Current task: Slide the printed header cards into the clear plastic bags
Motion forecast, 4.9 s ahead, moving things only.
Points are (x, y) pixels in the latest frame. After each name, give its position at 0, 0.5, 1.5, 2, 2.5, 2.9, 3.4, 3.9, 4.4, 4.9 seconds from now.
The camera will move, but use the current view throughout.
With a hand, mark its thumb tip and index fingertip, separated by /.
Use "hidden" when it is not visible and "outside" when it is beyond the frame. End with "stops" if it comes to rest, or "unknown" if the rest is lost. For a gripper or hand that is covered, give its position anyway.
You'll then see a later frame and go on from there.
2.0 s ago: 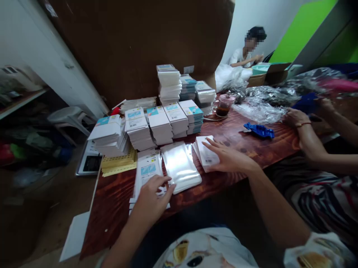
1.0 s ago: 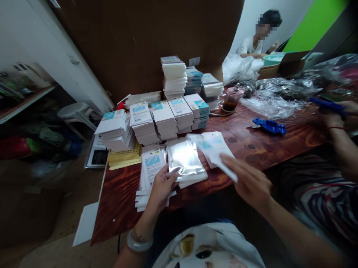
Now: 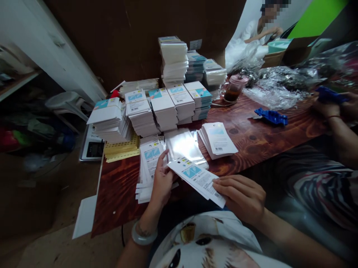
white and blue header card: (197, 179) (194, 181) (197, 171) (189, 176) (174, 163) (170, 148) (149, 156) (144, 160) stops
clear plastic bag: (183, 151) (184, 150) (183, 152) (183, 152) (178, 159) (175, 160) (149, 163) (139, 169) stops
white and blue header card: (219, 138) (219, 138) (219, 138) (219, 138) (219, 138) (219, 138) (219, 138) (219, 138) (220, 135) (193, 177)
left hand: (179, 166)/(168, 151) (174, 161)/(177, 164) (175, 162)/(177, 163) (179, 170)/(168, 156) (181, 176)/(173, 159) (182, 176)/(173, 161) (180, 172)/(176, 172) (181, 166)/(178, 161) (182, 166)/(170, 156) (181, 167)/(179, 162)
right hand: (222, 191)/(214, 190) (218, 196)/(207, 194) (218, 182)/(207, 175) (215, 192)/(198, 184) (189, 180)/(177, 168) (184, 162)/(175, 152) (189, 148)/(182, 140) (220, 151)/(216, 142) (219, 148)/(215, 145) (224, 214)/(207, 203)

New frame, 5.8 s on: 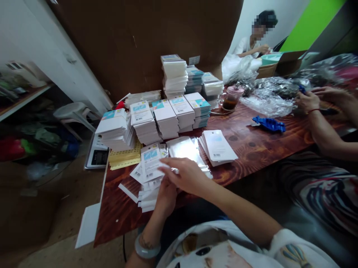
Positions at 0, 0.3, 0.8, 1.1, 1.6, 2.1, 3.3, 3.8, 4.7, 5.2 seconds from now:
white and blue header card: (220, 145) (220, 145) (217, 144) (218, 144) (217, 144) (218, 144) (191, 191) (185, 179) stops
clear plastic bag: (186, 153) (186, 153) (189, 159) (190, 159) (189, 160) (189, 160) (184, 158) stops
left hand: (181, 173)/(175, 164) (181, 170)/(170, 159) (183, 171)/(181, 163) (185, 173)/(182, 165) (185, 172)/(182, 164) (185, 173)/(181, 164) (185, 176)/(179, 163) (186, 177)/(182, 166) (184, 177)/(183, 172) (185, 181)/(184, 173)
right hand: (163, 168)/(160, 162) (217, 162)/(214, 143) (219, 162)/(214, 148) (218, 158)/(214, 150) (217, 158)/(217, 153) (218, 159)/(213, 153) (221, 218)/(202, 209) (205, 206)/(187, 197) (202, 203)/(184, 195) (201, 202)/(183, 195)

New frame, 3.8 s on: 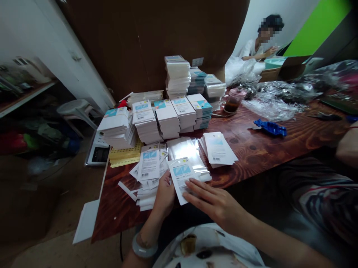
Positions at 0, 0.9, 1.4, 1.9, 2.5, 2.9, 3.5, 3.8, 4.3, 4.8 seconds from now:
white and blue header card: (185, 179) (182, 182) (183, 180) (176, 152) (156, 163) stops
clear plastic bag: (183, 159) (183, 160) (184, 159) (178, 160) (154, 170) stops
left hand: (186, 178)/(182, 167) (183, 178)/(182, 172) (185, 182)/(183, 174) (187, 179)/(188, 174) (189, 175)/(183, 166) (184, 172)/(182, 166) (186, 175)/(175, 162) (186, 175)/(177, 162) stops
right hand: (203, 207)/(185, 197) (200, 204)/(183, 195) (199, 203)/(182, 195) (180, 164)/(176, 158) (211, 162)/(210, 144) (214, 162)/(213, 154) (216, 163)/(211, 154) (225, 164)/(214, 155) (234, 164)/(217, 156) (218, 164)/(216, 161)

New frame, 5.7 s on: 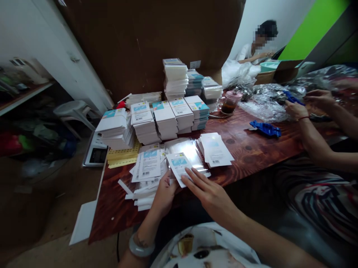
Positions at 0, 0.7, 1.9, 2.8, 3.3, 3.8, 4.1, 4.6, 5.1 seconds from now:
white and blue header card: (182, 168) (154, 162) (150, 163) (150, 163) hidden hidden hidden hidden hidden
clear plastic bag: (183, 158) (155, 169) (150, 171) (150, 171) hidden hidden hidden hidden hidden
white and blue header card: (216, 149) (216, 149) (183, 179) (180, 154) (156, 161) (153, 161) (153, 161) (153, 161) hidden
clear plastic bag: hidden (183, 150) (185, 158) (182, 160) (157, 168) (153, 169) (153, 169) (153, 169) hidden
white and blue header card: hidden hidden (216, 148) (216, 148) (216, 148) (217, 148) (200, 177) (183, 157) (159, 161)
clear plastic bag: hidden hidden hidden hidden (187, 157) (187, 157) (185, 156) (183, 161) (160, 169)
left hand: (184, 177)/(182, 167) (180, 177)/(178, 167) (182, 178)/(177, 168) (183, 176)/(177, 164) (175, 170)/(183, 165) (179, 174)/(168, 162) (180, 173)/(173, 163) (180, 176)/(175, 166) (182, 177)/(176, 165)
right hand: (202, 188)/(182, 177) (173, 165)/(170, 160) (206, 208)/(186, 194) (189, 177)/(173, 163) (166, 170)/(157, 165) (222, 168)/(215, 153) (228, 190)/(211, 181) (190, 178)/(172, 170) (158, 174)/(154, 170)

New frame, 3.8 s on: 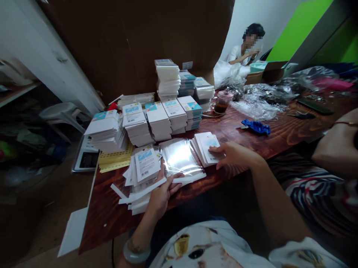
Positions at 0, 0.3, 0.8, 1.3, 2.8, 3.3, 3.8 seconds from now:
white and blue header card: (210, 147) (192, 178) (176, 159) (152, 164) (144, 164) stops
clear plastic bag: (181, 159) (178, 157) (177, 162) (153, 171) (144, 172) stops
white and blue header card: hidden (210, 149) (210, 149) (210, 149) (172, 192) (181, 176) (171, 156)
clear plastic bag: hidden hidden hidden (181, 157) hidden (179, 158) (173, 164)
left hand: (174, 175)/(163, 164) (174, 174)/(168, 164) (174, 177)/(170, 167) (177, 178)/(171, 167) unknown
right hand: (216, 167)/(208, 152) (221, 189)/(203, 181) (184, 178)/(166, 172) (152, 176)/(147, 173) (209, 215)/(186, 203) (207, 210)/(185, 197) (176, 171)/(166, 158)

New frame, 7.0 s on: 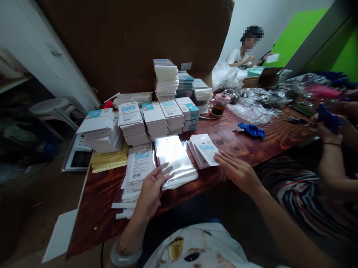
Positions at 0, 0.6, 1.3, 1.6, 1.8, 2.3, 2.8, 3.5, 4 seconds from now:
white and blue header card: (208, 151) (186, 184) (176, 158) (140, 161) (139, 165) stops
clear plastic bag: (175, 160) (173, 161) (174, 167) (142, 172) stops
white and blue header card: hidden (204, 150) (204, 150) (204, 150) (204, 150) (205, 147) (179, 176) (178, 183) (170, 155)
left hand: (171, 174)/(167, 165) (175, 176)/(165, 164) (179, 182)/(167, 163) (168, 175)/(170, 168) (169, 175)/(164, 166) (174, 176)/(171, 169) (173, 177)/(168, 167) (173, 176)/(169, 164) (175, 178)/(167, 163)
right hand: (226, 170)/(214, 161) (209, 198)/(195, 192) (187, 161)/(177, 155) (152, 175)/(142, 173) (199, 171)/(191, 150) (218, 156)/(212, 151) (192, 198)/(176, 190) (199, 208)/(180, 196) (181, 168)/(169, 158)

